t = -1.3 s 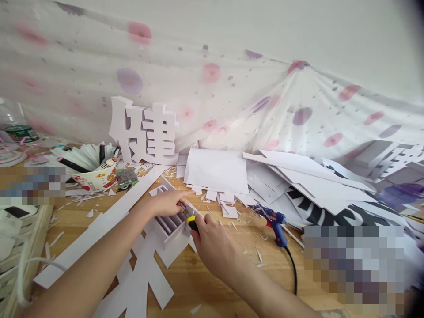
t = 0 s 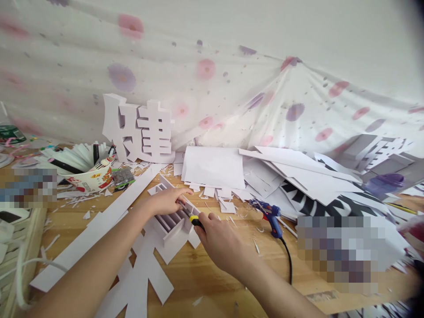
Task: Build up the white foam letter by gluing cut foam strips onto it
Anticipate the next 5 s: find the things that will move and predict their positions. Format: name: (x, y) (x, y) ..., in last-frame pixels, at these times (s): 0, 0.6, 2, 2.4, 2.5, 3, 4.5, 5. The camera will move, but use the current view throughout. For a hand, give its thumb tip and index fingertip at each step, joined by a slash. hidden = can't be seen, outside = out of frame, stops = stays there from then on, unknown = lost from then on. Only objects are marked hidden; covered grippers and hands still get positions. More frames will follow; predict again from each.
yellow and black utility knife: (195, 221) (193, 219) (196, 224) (198, 226) (199, 226) (192, 222) (200, 223) (215, 231)
right hand: (199, 225)/(200, 225) (196, 224)/(196, 221) (200, 226)/(201, 231) (203, 228)/(204, 233) (204, 228)/(204, 233) (197, 226)/(197, 228) (203, 226)/(203, 230) (217, 233)/(219, 236)

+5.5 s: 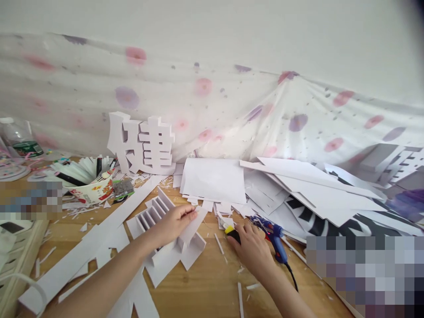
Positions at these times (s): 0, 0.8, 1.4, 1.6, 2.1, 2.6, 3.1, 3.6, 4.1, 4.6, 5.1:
yellow and black utility knife: (235, 236) (263, 256) (263, 256) (263, 256) (263, 256) (263, 256) (236, 235) (240, 233) (240, 275) (240, 280) (238, 281)
small white foam rectangle: hidden (220, 247) (215, 248) (215, 248) (214, 249) (215, 248) (217, 257) (221, 258) (220, 266) (219, 268) (218, 271)
right hand: (231, 233)/(234, 230) (225, 226)/(228, 243) (222, 234)/(227, 245) (222, 234)/(228, 246) (219, 232)/(228, 245) (217, 237)/(224, 252) (229, 229)/(230, 209) (237, 236)/(234, 223) (244, 276)/(236, 274) (241, 279)/(236, 278) (236, 277)/(234, 278)

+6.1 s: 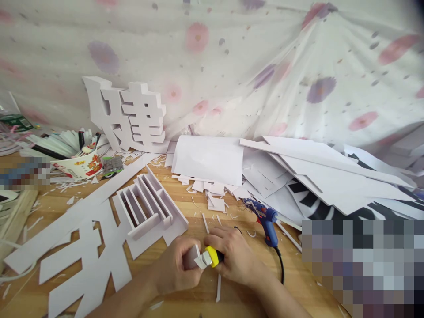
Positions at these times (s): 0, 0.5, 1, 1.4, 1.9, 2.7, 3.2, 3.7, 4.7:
yellow and black utility knife: (218, 256) (221, 243) (225, 223) (227, 226) (220, 228) (227, 224) (224, 228) (209, 200) (215, 234)
small white foam rectangle: (192, 256) (199, 272) (206, 238) (210, 246) (210, 234) (210, 236) (208, 238) stops
left hand: (196, 269)/(188, 263) (202, 287)/(194, 280) (202, 229)/(214, 230) (214, 240)/(214, 239) (207, 248)/(204, 223) (211, 271)/(220, 248) (205, 263)/(217, 248) (207, 267)/(218, 248) (205, 264)/(213, 245)
right hand: (214, 256)/(212, 257) (222, 244)/(215, 244) (221, 225)/(219, 216) (216, 227)/(217, 220) (219, 231)/(216, 223) (220, 224)/(219, 222) (219, 228)/(220, 228) (209, 205)/(210, 201) (227, 243)/(214, 234)

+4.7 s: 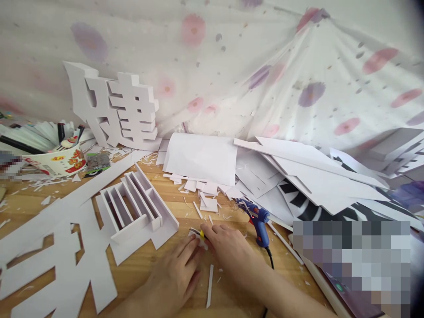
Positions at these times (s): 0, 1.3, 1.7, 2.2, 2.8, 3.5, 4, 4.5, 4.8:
yellow and black utility knife: (207, 236) (208, 239) (213, 242) (222, 248) (229, 253) (234, 237) (234, 237) (234, 237) (218, 227)
left hand: (196, 268)/(205, 248) (193, 269)/(205, 249) (192, 269)/(205, 249) (191, 270)/(205, 249) (193, 274)/(207, 251) (200, 249)/(201, 256) (200, 239)/(204, 245) (203, 237)/(206, 238) (203, 233)/(197, 240)
right hand: (219, 245)/(205, 236) (225, 253)/(201, 225) (232, 256)/(205, 227) (243, 258)/(214, 232) (237, 255)/(221, 237) (208, 226)/(208, 225) (207, 229)/(207, 244) (207, 228)/(203, 243) (213, 227)/(212, 220)

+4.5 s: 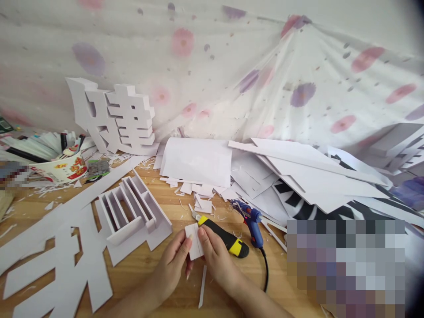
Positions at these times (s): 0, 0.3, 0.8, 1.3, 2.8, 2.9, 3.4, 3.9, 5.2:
yellow and black utility knife: (224, 237) (211, 229) (211, 219) (210, 228) (200, 229) (199, 229) (206, 232) (218, 239) (222, 237)
small white foam rectangle: (194, 241) (194, 237) (196, 250) (189, 228) (189, 228) (189, 228) (190, 227) (191, 229) (192, 232)
left hand: (193, 237)/(198, 239) (196, 234)/(190, 241) (192, 259)/(196, 256) (189, 253)/(196, 236) (191, 259)/(196, 235) (191, 259)/(196, 235) (190, 258)/(195, 235) (197, 250)/(196, 236) (186, 242)/(188, 232)
right hand: (198, 229)/(195, 244) (206, 229)/(206, 222) (214, 224)/(208, 209) (214, 232)/(202, 218) (208, 239)/(191, 234) (207, 240)/(190, 229) (230, 250)/(200, 227) (231, 244)/(213, 222) (212, 205)/(209, 219)

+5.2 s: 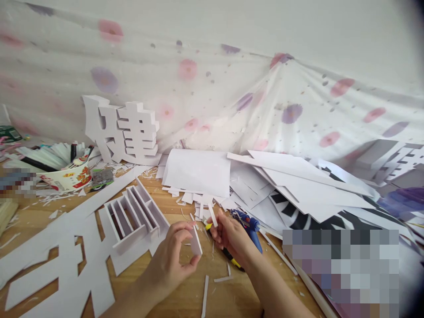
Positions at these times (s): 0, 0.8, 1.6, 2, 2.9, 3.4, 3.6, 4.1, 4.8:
yellow and black utility knife: (224, 248) (224, 248) (224, 248) (224, 248) (224, 248) (217, 235) (217, 236) (208, 244) (206, 245)
small white foam rectangle: (196, 240) hidden hidden hidden hidden (172, 214) stops
narrow white foam strip: (213, 215) (148, 204) (132, 200) (137, 203) (165, 199) (194, 229) (199, 232) (192, 224) (191, 225)
left hand: (190, 250)/(193, 239) (134, 198)/(136, 186) (129, 203)/(139, 186) (122, 191)/(122, 181) (164, 194)/(163, 201) (195, 222)/(190, 234) (199, 227)/(192, 243) (193, 223)/(189, 235) (192, 222)/(189, 234)
right hand: (215, 213)/(212, 227) (153, 202)/(152, 198) (141, 202)/(133, 204) (141, 207)/(139, 211) (168, 205)/(174, 211) (216, 240)/(217, 232) (219, 242)/(218, 233) (208, 250)/(201, 242) (207, 249)/(203, 245)

